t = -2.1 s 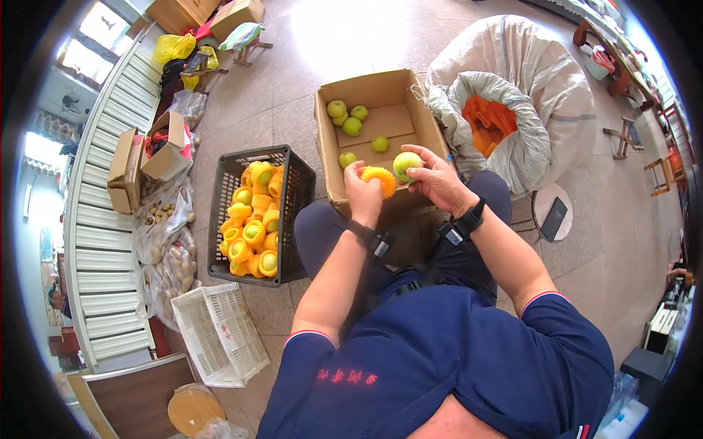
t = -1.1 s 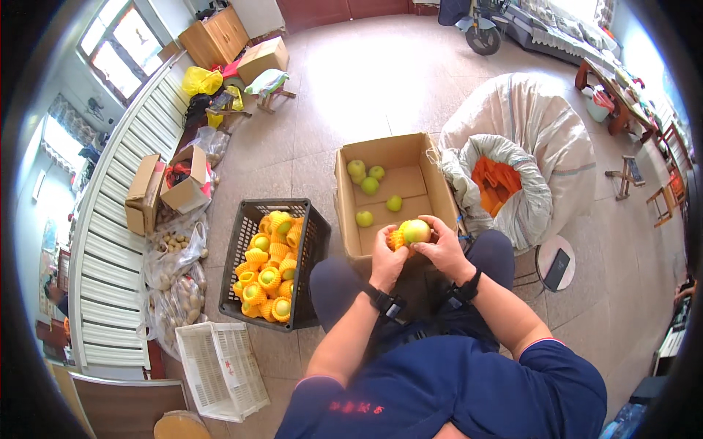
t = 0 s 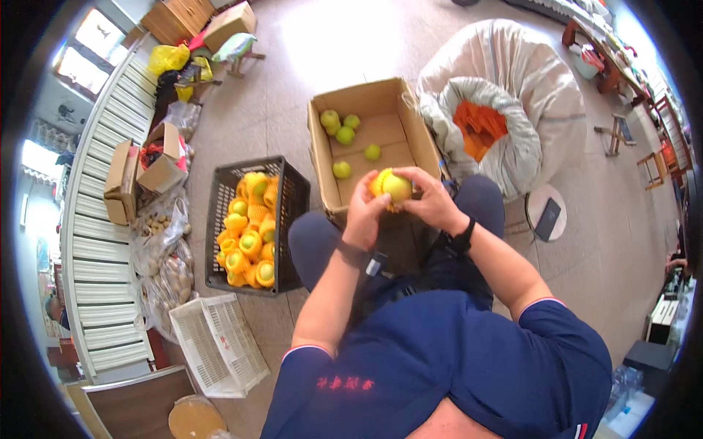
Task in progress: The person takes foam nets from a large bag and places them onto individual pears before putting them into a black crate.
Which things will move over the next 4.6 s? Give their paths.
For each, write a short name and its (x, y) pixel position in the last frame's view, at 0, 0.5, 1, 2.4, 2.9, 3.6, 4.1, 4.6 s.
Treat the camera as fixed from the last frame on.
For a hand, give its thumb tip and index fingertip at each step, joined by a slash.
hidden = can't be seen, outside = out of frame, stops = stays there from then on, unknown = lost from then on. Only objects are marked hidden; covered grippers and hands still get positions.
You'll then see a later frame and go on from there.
green pear: (397, 188) (393, 190) (391, 190) (381, 190) (380, 192) (387, 201) (377, 194) (280, 207)
orange foam net: (382, 187) (385, 192) (382, 191) (381, 194) (379, 194) (387, 204) (379, 197) (282, 208)
left hand: (387, 193)/(378, 170) (385, 191)/(382, 172) (385, 194)/(372, 169) (377, 187)/(372, 173) (378, 190)/(366, 174) (392, 217)/(377, 188) (381, 212)/(358, 184) (285, 212)/(263, 204)
right hand: (400, 200)/(397, 170) (397, 203)/(395, 170) (397, 204)/(392, 175) (398, 209)/(398, 193) (398, 210)/(400, 204) (395, 208)/(394, 181) (392, 205)/(387, 174) (395, 194)/(395, 171)

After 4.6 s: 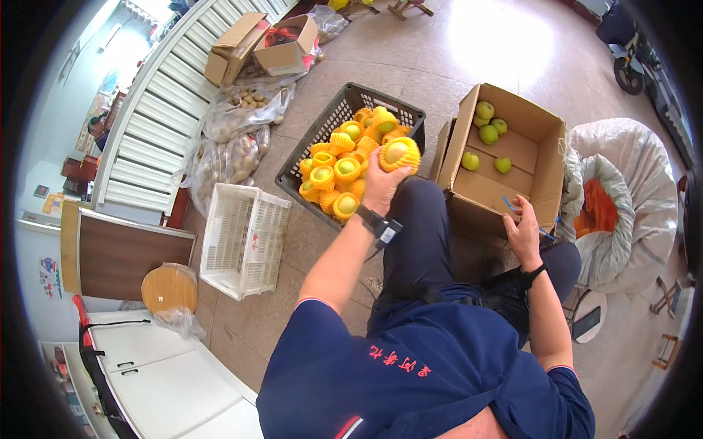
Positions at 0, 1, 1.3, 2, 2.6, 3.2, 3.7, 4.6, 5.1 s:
green pear: (399, 155) (350, 125) (354, 120) (361, 118) (365, 109) stops
orange foam net: (401, 157) (351, 124) (355, 121) (362, 115) (366, 108) stops
orange foam net: hidden hidden hidden hidden hidden hidden hidden (591, 205) (548, 198)
left hand: (411, 165)/(390, 143) (362, 128)/(346, 121) (359, 126)/(346, 115) (357, 123)/(356, 109) (368, 119)/(364, 113) (476, 155)/(478, 152) (486, 177)/(487, 173) (485, 179)/(488, 176) (499, 194)/(501, 187)
right hand: (507, 214)/(518, 194) (499, 227)/(510, 205) (498, 227)/(509, 206) (497, 228)/(507, 208) (495, 226)/(506, 207) (543, 208)/(550, 195) (589, 217)/(591, 212) (594, 211)/(597, 206) (561, 210)/(564, 201)

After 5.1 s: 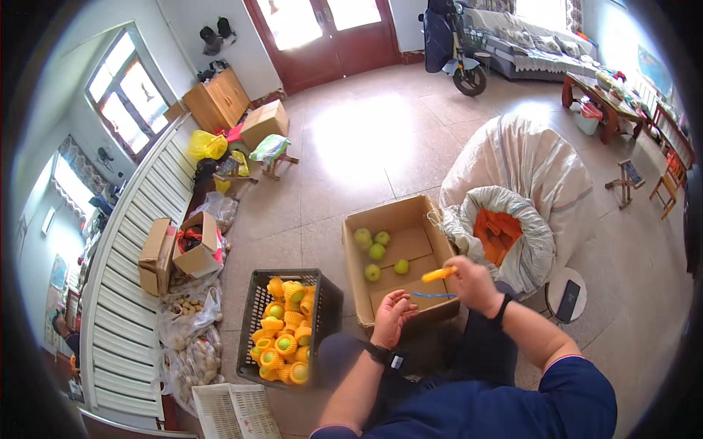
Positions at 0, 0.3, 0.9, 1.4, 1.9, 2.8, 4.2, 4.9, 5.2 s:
orange foam net: (437, 274) (417, 295) (415, 295) (412, 300) (415, 304) (419, 299) (411, 312) (406, 308) (403, 315)
left hand: (403, 298)/(402, 290) (409, 311)/(403, 297) (410, 311)/(403, 303) (406, 308)/(401, 305) (413, 313)/(405, 304) (407, 313)/(406, 303) (391, 307)/(399, 301) (400, 309)/(393, 291) (399, 310)/(400, 294)
right hand: (454, 273)/(451, 265) (420, 313)/(421, 303) (419, 317)/(421, 310) (418, 322)/(419, 310) (420, 313)/(419, 307) (437, 306)/(426, 295) (423, 298)/(415, 298) (415, 312)/(411, 292) (412, 319)/(405, 297)

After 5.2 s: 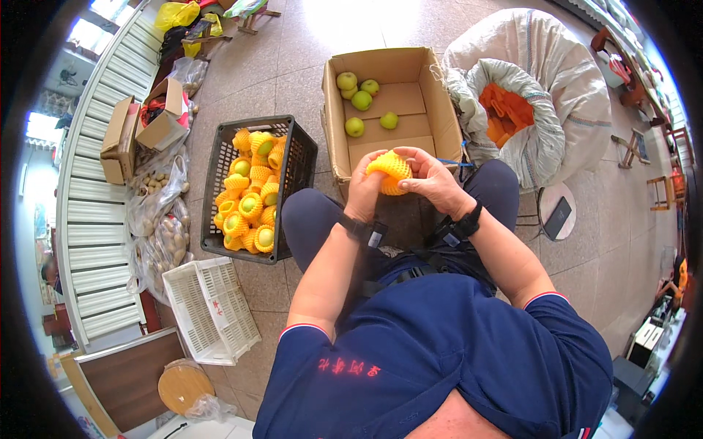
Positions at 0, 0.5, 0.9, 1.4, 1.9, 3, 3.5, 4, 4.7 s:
green pear: (389, 121) (389, 121) (389, 121) (389, 121) (389, 121) (399, 122) (392, 111) (398, 135) (403, 147)
orange foam net: (390, 172) (391, 173) (388, 172) (392, 167) (373, 157) (364, 154) (365, 153) (368, 156) (372, 158)
left hand: (386, 166)/(388, 148) (384, 169)/(394, 149) (389, 172)/(393, 146) (388, 173)/(377, 144) (369, 150)/(363, 143) (353, 149)/(358, 147) (355, 146)/(356, 145) (366, 147)/(354, 144) (371, 149)/(358, 145)
right hand: (402, 178)/(395, 150) (411, 161)/(402, 147) (407, 170)/(410, 155) (413, 169)/(411, 153) (404, 148)/(408, 138) (400, 131)/(395, 125) (396, 100)/(387, 103) (411, 124)/(394, 118) (406, 153)/(400, 134)

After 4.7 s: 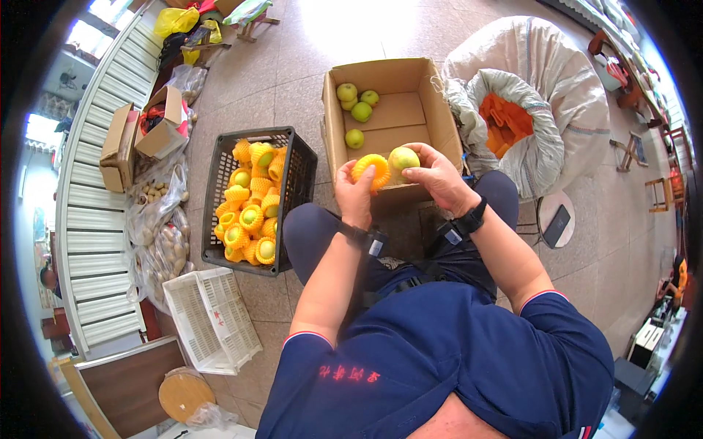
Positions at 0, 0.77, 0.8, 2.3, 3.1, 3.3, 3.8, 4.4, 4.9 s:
green pear: (403, 161) (392, 168) (392, 168) (389, 177) (395, 179) (399, 181) (399, 181) (391, 182) (373, 175)
orange foam net: (371, 171) (380, 175) (380, 175) (388, 178) (394, 183) (396, 184) (394, 183) (388, 183) (371, 179)
left hand: (370, 163)/(357, 158) (380, 173)/(375, 156) (380, 174)/(375, 156) (388, 178)/(374, 154) (386, 177)/(383, 158) (389, 178)/(384, 158) (386, 180)/(379, 157) (383, 179)/(382, 159) (371, 170)/(372, 152)
right hand: (406, 167)/(399, 148) (391, 178)/(392, 153) (391, 179)/(392, 153) (409, 172)/(409, 170) (394, 183)/(395, 164) (392, 185)/(396, 166) (390, 186)/(399, 164) (388, 186)/(392, 161) (397, 170)/(397, 151)

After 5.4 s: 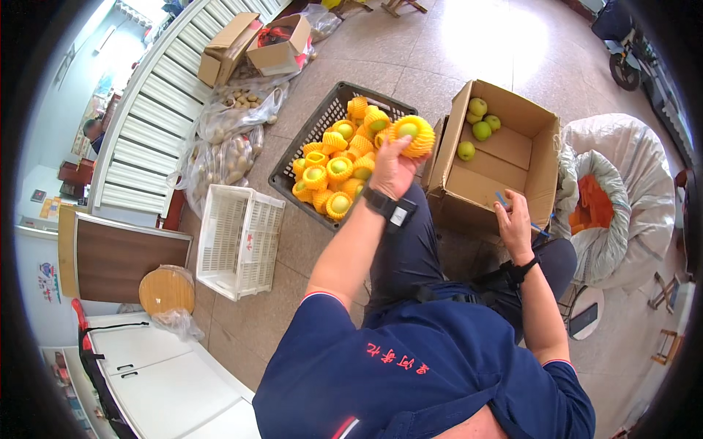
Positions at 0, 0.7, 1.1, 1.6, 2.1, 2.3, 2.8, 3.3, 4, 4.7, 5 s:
green pear: (409, 133) (336, 126) (338, 114) (337, 116) (341, 111) stops
orange foam net: (413, 136) (337, 126) (338, 114) (338, 114) (343, 111) stops
orange foam net: hidden hidden hidden hidden hidden hidden hidden hidden hidden (557, 190) (515, 197)
left hand: (407, 135)/(409, 121) (340, 123)/(335, 120) (342, 115)/(330, 110) (336, 119)/(325, 108) (337, 115)/(335, 111) (374, 105)/(373, 100) (481, 175)/(482, 169) (491, 183)/(491, 175) (488, 180)/(488, 172) (501, 199)/(501, 181) (504, 222)/(508, 201)
right hand: (498, 201)/(507, 188) (493, 215)/(501, 203) (493, 221)/(500, 207) (492, 222)/(499, 207) (489, 216)/(498, 203) (494, 210)/(502, 200) (577, 204)/(578, 200) (586, 217)/(589, 214) (587, 207)/(590, 204) (555, 212)/(563, 204) (514, 209)/(521, 199)

